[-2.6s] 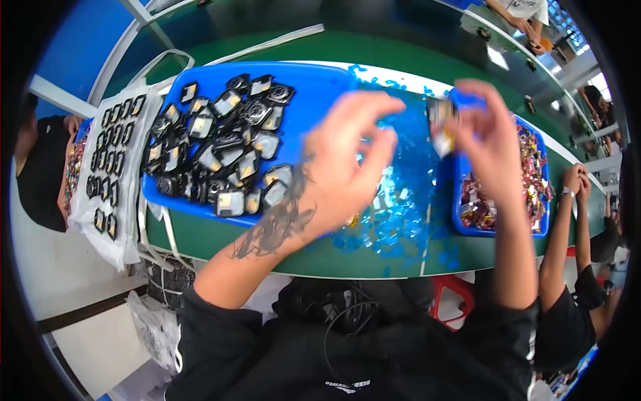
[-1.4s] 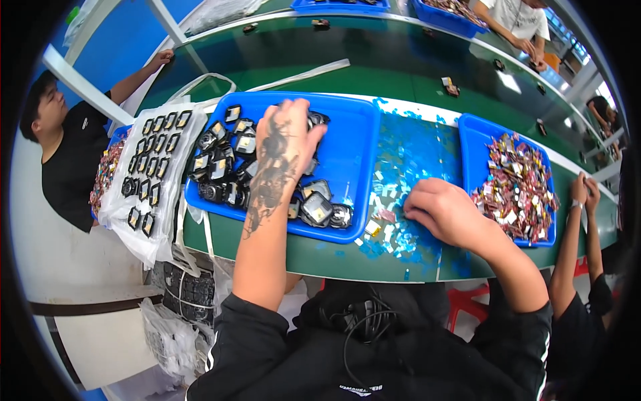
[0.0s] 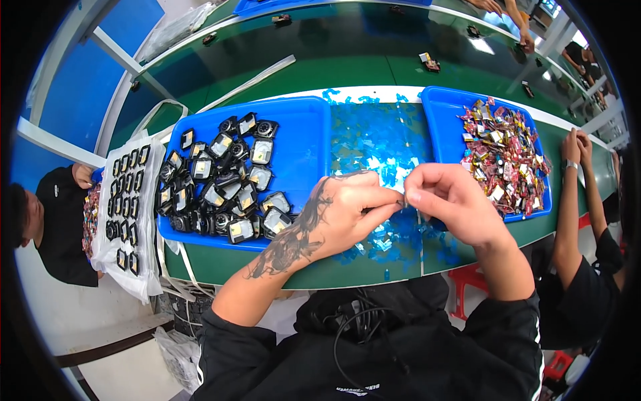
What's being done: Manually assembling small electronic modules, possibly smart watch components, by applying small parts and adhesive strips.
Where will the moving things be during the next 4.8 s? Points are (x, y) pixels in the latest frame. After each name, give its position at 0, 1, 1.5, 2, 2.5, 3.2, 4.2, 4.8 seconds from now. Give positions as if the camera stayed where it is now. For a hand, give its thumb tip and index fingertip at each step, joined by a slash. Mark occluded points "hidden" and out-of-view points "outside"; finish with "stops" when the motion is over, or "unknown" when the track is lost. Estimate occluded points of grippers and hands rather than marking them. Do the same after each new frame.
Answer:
black watch case: hidden (360, 194) (355, 197) (365, 201) (376, 193) (393, 181) (410, 169) (414, 179)
red circuit board with battery and wires: (407, 200) (394, 180) (410, 192) (408, 191) (413, 209) (402, 193) (402, 202) (406, 213)
left hand: (391, 208)/(394, 198) (392, 193)/(389, 187) (386, 177)/(393, 165) (397, 198)/(395, 186) (370, 169)/(366, 179) (386, 188)/(401, 169) (394, 196)/(400, 158) (393, 202)/(399, 171)
right hand: (408, 192)/(408, 200) (414, 175)/(409, 161) (427, 170)/(416, 163) (413, 183)/(406, 173) (425, 219)/(419, 205) (401, 195)/(398, 184) (409, 186)/(414, 181) (411, 195)/(430, 202)

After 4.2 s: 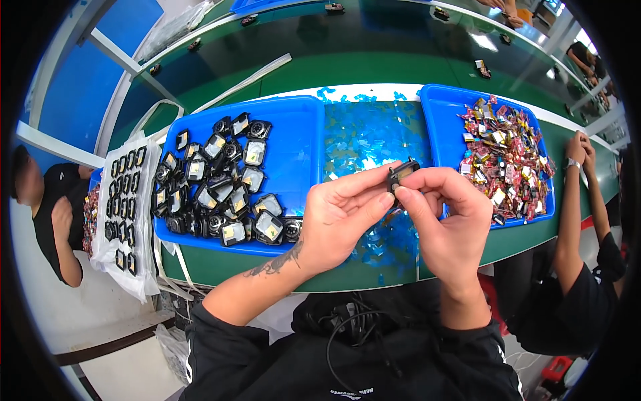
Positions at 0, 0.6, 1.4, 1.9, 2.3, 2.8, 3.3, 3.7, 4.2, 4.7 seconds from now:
black watch case: (404, 173) (409, 184) (400, 177) (396, 195) (402, 181) (398, 170) (389, 63) (411, 59) stops
red circuit board with battery and wires: (395, 209) (399, 221) (402, 217) (415, 198) (414, 191) (410, 169) (389, 59) (412, 56) stops
black watch case: hidden hidden hidden hidden hidden hidden hidden (333, 154) (364, 169) (364, 164)
left hand: (387, 201)/(394, 161) (386, 208)/(393, 174) (384, 205)/(406, 186) (392, 218)/(397, 202) (395, 210)/(406, 175) (371, 179)/(359, 125) (262, 158)/(259, 137) (326, 148)/(314, 113) (356, 159)/(367, 142) (389, 197)/(396, 169)
right hand: (403, 191)/(408, 186) (405, 201)/(425, 209) (418, 214)/(422, 204) (411, 218)/(425, 190) (412, 204)/(436, 189) (407, 180)/(417, 138) (387, 71)/(403, 55) (339, 154)/(335, 158) (473, 163)/(473, 155) (461, 166)/(463, 163)

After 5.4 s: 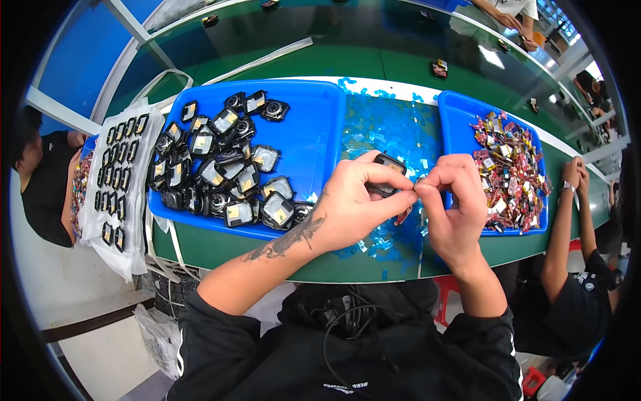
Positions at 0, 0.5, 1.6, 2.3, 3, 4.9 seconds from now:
black watch case: (386, 174) (404, 179) (426, 165) (438, 168) (446, 169) (417, 133)
red circuit board with battery and wires: (409, 206) (432, 194) (424, 192) (431, 201) (458, 200) (410, 153)
left hand: (411, 200)/(406, 199) (414, 201)/(418, 196) (406, 191)/(417, 149) (402, 195)/(413, 156) (403, 204)/(429, 180) (344, 159)/(338, 112)
right hand: (419, 184)/(429, 180) (423, 197)/(421, 179) (412, 184)/(420, 176) (412, 185)/(422, 184) (436, 203)/(434, 189) (428, 143)/(430, 108)

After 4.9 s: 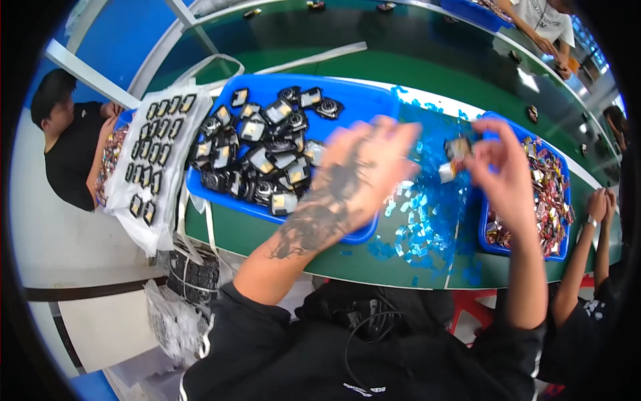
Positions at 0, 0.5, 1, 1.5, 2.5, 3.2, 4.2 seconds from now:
black watch case: (459, 149) (496, 95) stops
red circuit board with battery and wires: (452, 167) (492, 92) stops
black watch case: hidden hidden (430, 164) (422, 169) (442, 172) (440, 186) (425, 174)
red circuit board with battery and wires: hidden hidden hidden (511, 155) (471, 220) (462, 211) (454, 193)
left hand: (386, 167)/(385, 122) (334, 144)/(321, 135) (428, 173)/(434, 150) (425, 169)/(421, 160) (453, 226)/(458, 195) (453, 225)/(453, 211) (442, 205)/(443, 193)
right hand: (464, 160)/(468, 127) (465, 83)/(476, 77) (447, 169)/(436, 168) (509, 149)/(511, 143) (474, 224)/(471, 215) (467, 208)/(466, 194) (457, 200)/(462, 184)

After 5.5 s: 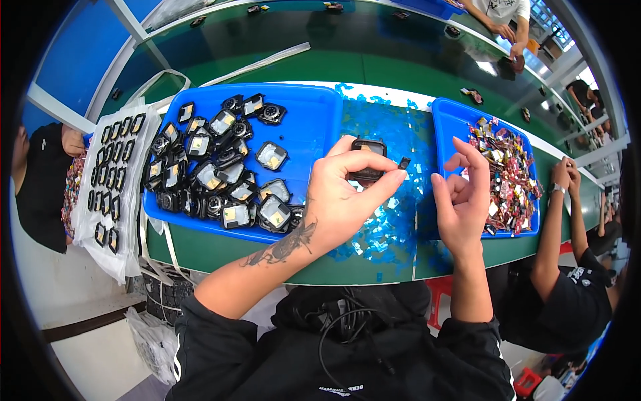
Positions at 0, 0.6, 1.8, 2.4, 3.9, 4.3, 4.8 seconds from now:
black watch case: (368, 156) (368, 155) (412, 164) (415, 165) (415, 186) (413, 195) (403, 192)
red circuit board with battery and wires: (403, 165) (403, 161) (408, 201) (409, 200) (423, 214) (428, 214) (420, 203)
left hand: (398, 181)/(397, 173) (395, 178)/(393, 168) (399, 186)/(409, 148) (399, 187)/(409, 153) (392, 212)/(410, 202) (402, 218)/(406, 208) (396, 210)/(397, 204)
right hand: (428, 191)/(452, 142) (426, 174)/(429, 157) (412, 181)/(415, 172) (408, 178)/(413, 174) (428, 218)/(422, 216) (424, 210)/(420, 208) (414, 209)/(423, 181)

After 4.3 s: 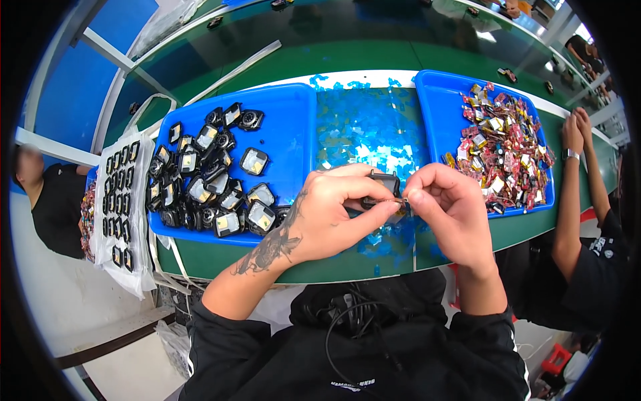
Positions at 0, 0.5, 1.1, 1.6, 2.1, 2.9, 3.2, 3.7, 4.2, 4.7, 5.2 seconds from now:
black watch case: (383, 186) (372, 183) (382, 172) (381, 105) (386, 47) stops
red circuit board with battery and wires: (404, 206) (391, 193) (388, 193) (386, 128) (393, 52) stops
black watch case: hidden hidden hidden hidden hidden (412, 200) (400, 202) (378, 189) (394, 179) (392, 172) (389, 178)
red circuit board with battery and wires: hidden hidden hidden hidden hidden hidden hidden hidden hidden (500, 141) (416, 187)
left hand: (387, 209)/(390, 197) (383, 200)/(384, 192) (385, 193)/(398, 152) (355, 156)/(352, 122) (267, 173)/(273, 154) (392, 208)/(402, 197) (379, 211)/(399, 196) (380, 190)/(387, 171) (399, 185)/(408, 158) (415, 197)/(414, 175) (408, 204)/(407, 193)
right hand: (409, 197)/(406, 195) (401, 197)/(406, 166) (403, 185)/(420, 162) (400, 120)/(402, 86) (405, 50)/(411, 42) (489, 96)/(499, 97) (512, 71)/(510, 66) (469, 116)/(468, 106) (509, 91)/(510, 93) (502, 131)/(505, 135) (417, 175)/(425, 173)

